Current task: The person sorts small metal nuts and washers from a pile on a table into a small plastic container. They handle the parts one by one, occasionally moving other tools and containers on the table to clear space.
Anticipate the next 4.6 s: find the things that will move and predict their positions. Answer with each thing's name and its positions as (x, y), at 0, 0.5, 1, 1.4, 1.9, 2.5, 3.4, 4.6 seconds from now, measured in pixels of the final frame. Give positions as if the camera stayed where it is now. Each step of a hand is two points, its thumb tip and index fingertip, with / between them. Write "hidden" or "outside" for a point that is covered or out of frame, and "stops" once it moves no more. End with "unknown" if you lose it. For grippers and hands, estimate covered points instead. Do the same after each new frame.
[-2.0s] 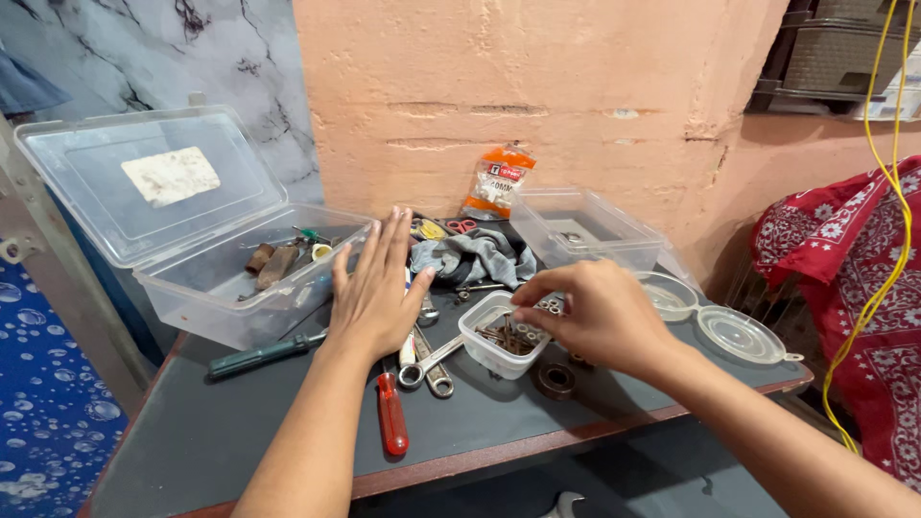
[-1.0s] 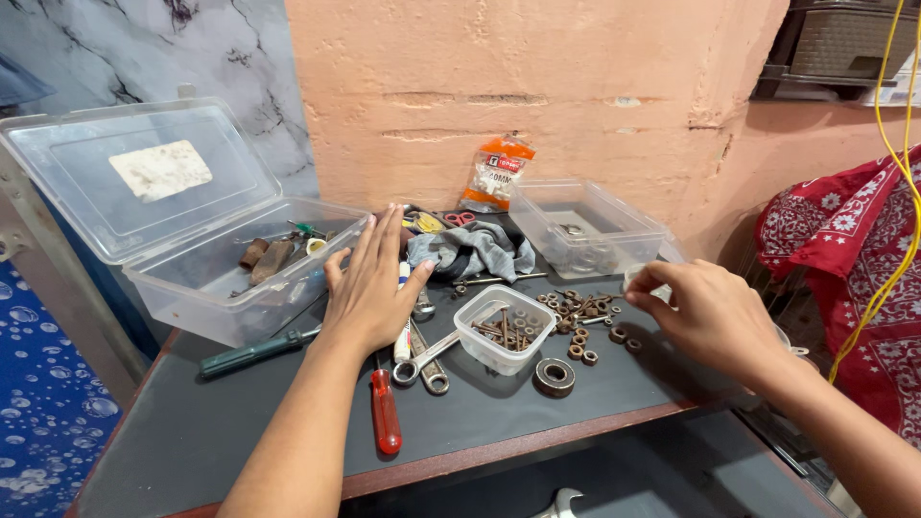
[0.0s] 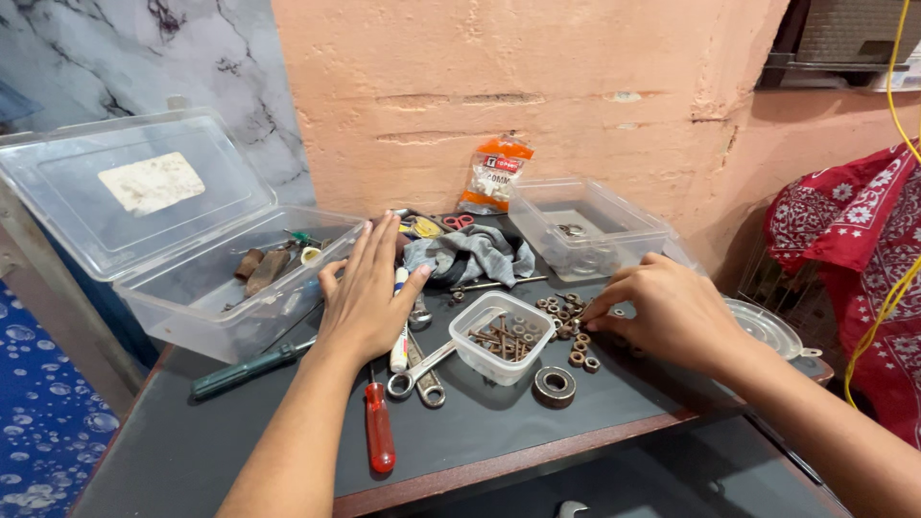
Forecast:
small metal washer: hidden hidden (583, 308) (502, 291) hidden hidden hidden hidden
left hand: (424, 272)/(390, 217) (424, 271)/(388, 218) (426, 271)/(391, 216) (415, 280)/(404, 238) (416, 284)/(409, 242) stops
right hand: (588, 331)/(587, 313) (588, 326)/(579, 310) (590, 317)/(590, 302) (514, 299)/(512, 293) (566, 278)/(563, 272) (589, 305)/(582, 290) (590, 334)/(573, 320) (597, 240)/(592, 212)

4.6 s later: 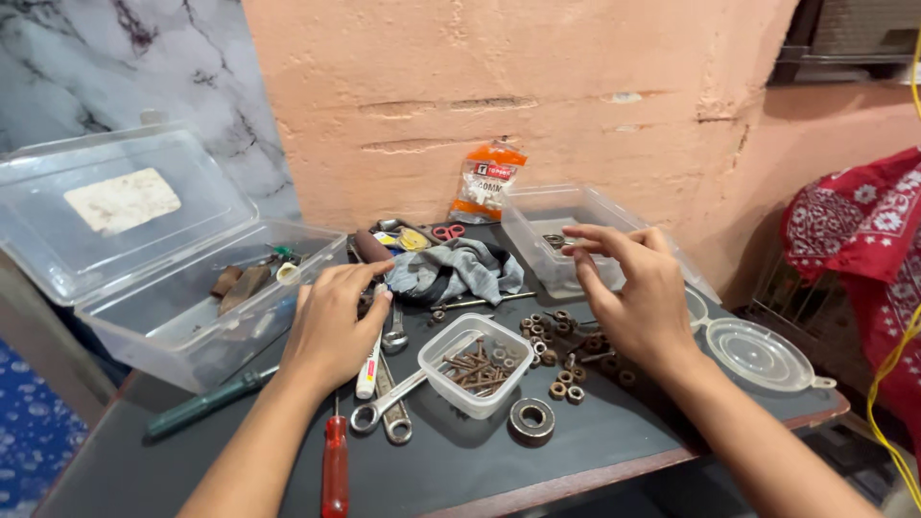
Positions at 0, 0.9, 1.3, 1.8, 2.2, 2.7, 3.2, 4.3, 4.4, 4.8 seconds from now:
left hand: (385, 297)/(387, 268) (521, 316)/(519, 294) (578, 361)/(569, 336) (563, 353)/(560, 332) (565, 337)/(572, 341) (535, 320)/(537, 311) (465, 277)/(482, 258) (409, 257)/(410, 251) (409, 258)/(406, 251) (429, 281)/(429, 273)
right hand: (576, 258)/(569, 228) (579, 274)/(566, 242) (597, 262)/(584, 231) (598, 260)/(587, 231) (598, 261)/(585, 232) (584, 270)/(577, 249) (573, 349)/(562, 334) (514, 303)/(519, 296) (479, 311)/(477, 289) (435, 343)/(435, 323)

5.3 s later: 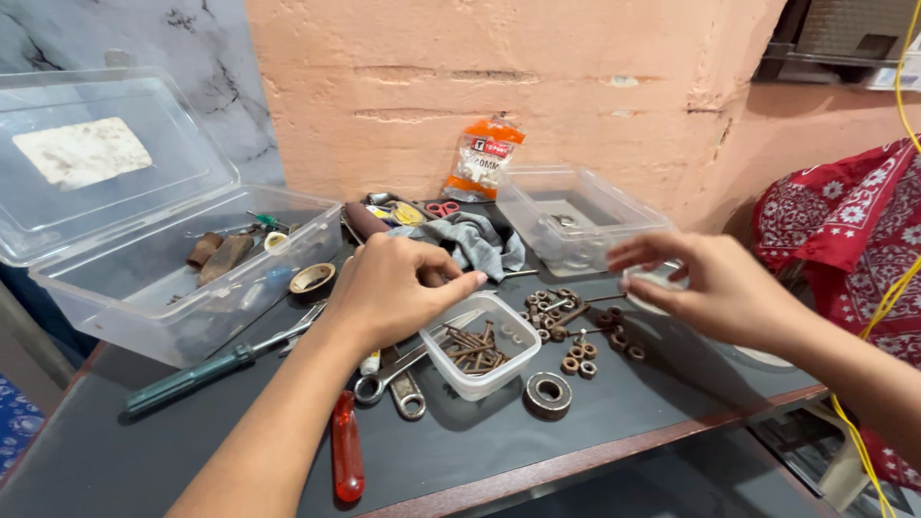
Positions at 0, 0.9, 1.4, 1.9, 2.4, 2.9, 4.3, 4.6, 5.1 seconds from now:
left hand: (480, 281)/(456, 284) (460, 252)/(464, 228) (459, 252)/(462, 234) (458, 255)/(460, 238) (452, 253)/(457, 239) (444, 252)/(447, 240) (439, 251)/(441, 224) stops
right hand: (625, 285)/(606, 256) (582, 245)/(587, 238) (552, 238)/(542, 220) (582, 310)/(562, 298) (585, 320)/(571, 304) (575, 281)/(567, 271) (580, 317)/(572, 299) (551, 326)/(509, 309) (588, 287)/(584, 273)

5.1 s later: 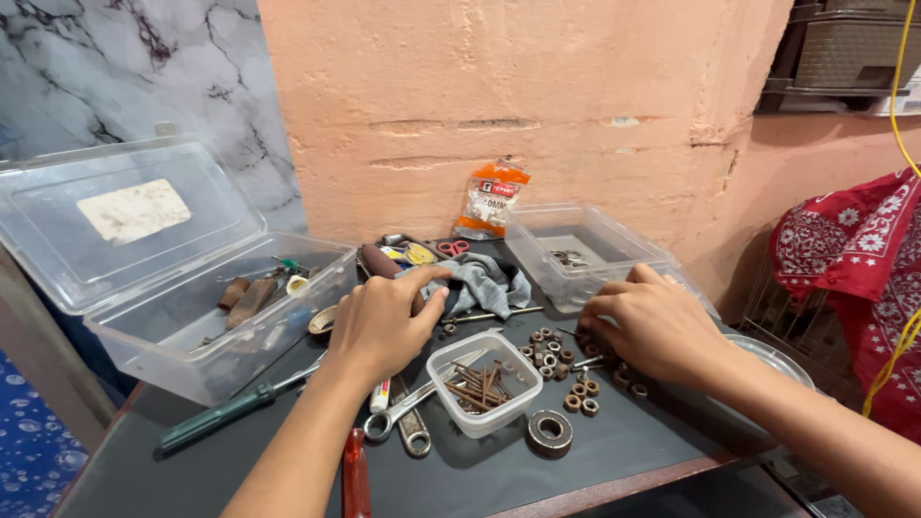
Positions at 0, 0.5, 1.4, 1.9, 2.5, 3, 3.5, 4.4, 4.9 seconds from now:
left hand: (440, 295)/(446, 275) (441, 295)/(445, 273) (443, 295)/(445, 276) (435, 296)/(437, 278) (434, 298)/(436, 276) (434, 297)/(436, 278) (434, 296)/(438, 273) (408, 277)/(411, 255) (484, 378)/(469, 338)
right hand: (586, 328)/(583, 314) (565, 333)/(570, 319) (494, 329)/(499, 324) (611, 373)/(603, 353) (607, 373)/(598, 358) (601, 374)/(596, 361) (511, 360)/(512, 343) (616, 305)/(598, 293) (610, 297)/(595, 285)

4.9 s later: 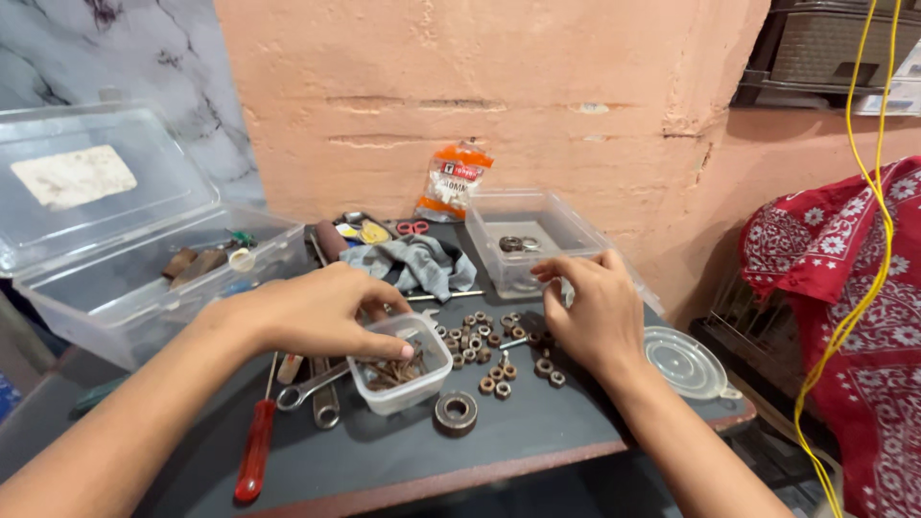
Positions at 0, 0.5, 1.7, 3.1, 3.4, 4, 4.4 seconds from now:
thin metal screw: hidden hidden (456, 326) (423, 327) hidden hidden hidden
left hand: (407, 355)/(406, 318) (467, 314)/(490, 306) (453, 315)/(459, 307) (411, 344)/(418, 331) (416, 337)/(425, 327) (428, 404)/(454, 311) (426, 376)/(431, 318)
right hand: (551, 285)/(537, 271) (546, 292)/(534, 283) (547, 290)/(533, 282) (548, 293)/(537, 284) (550, 293)/(538, 285) (554, 290)/(540, 280) (593, 290)/(574, 275)

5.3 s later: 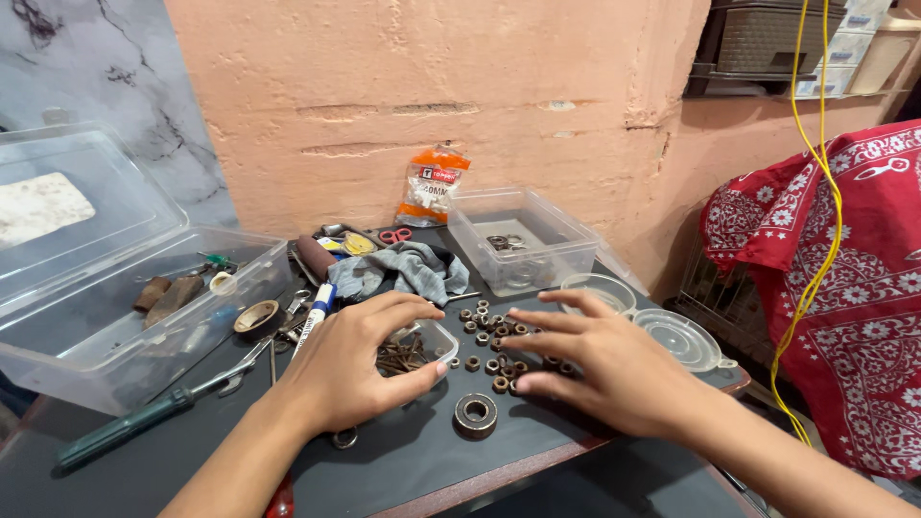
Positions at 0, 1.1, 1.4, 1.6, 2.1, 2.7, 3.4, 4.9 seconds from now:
small square plastic container of nails: (414, 357) (249, 382) (181, 456) (153, 469) stops
left hand: (440, 375)/(433, 319) (283, 415)/(237, 330) (232, 471)/(180, 394) (269, 434)/(230, 352) (477, 330)/(481, 310) (536, 367)/(538, 326) (473, 288)/(491, 256) (470, 304)/(491, 282)
right hand: (523, 391)/(508, 345) (511, 344)/(503, 316) (513, 343)/(507, 317) (521, 343)/(513, 315) (591, 330)/(588, 305) (583, 332)/(581, 316) (573, 345)/(571, 326) (572, 305)/(573, 275)

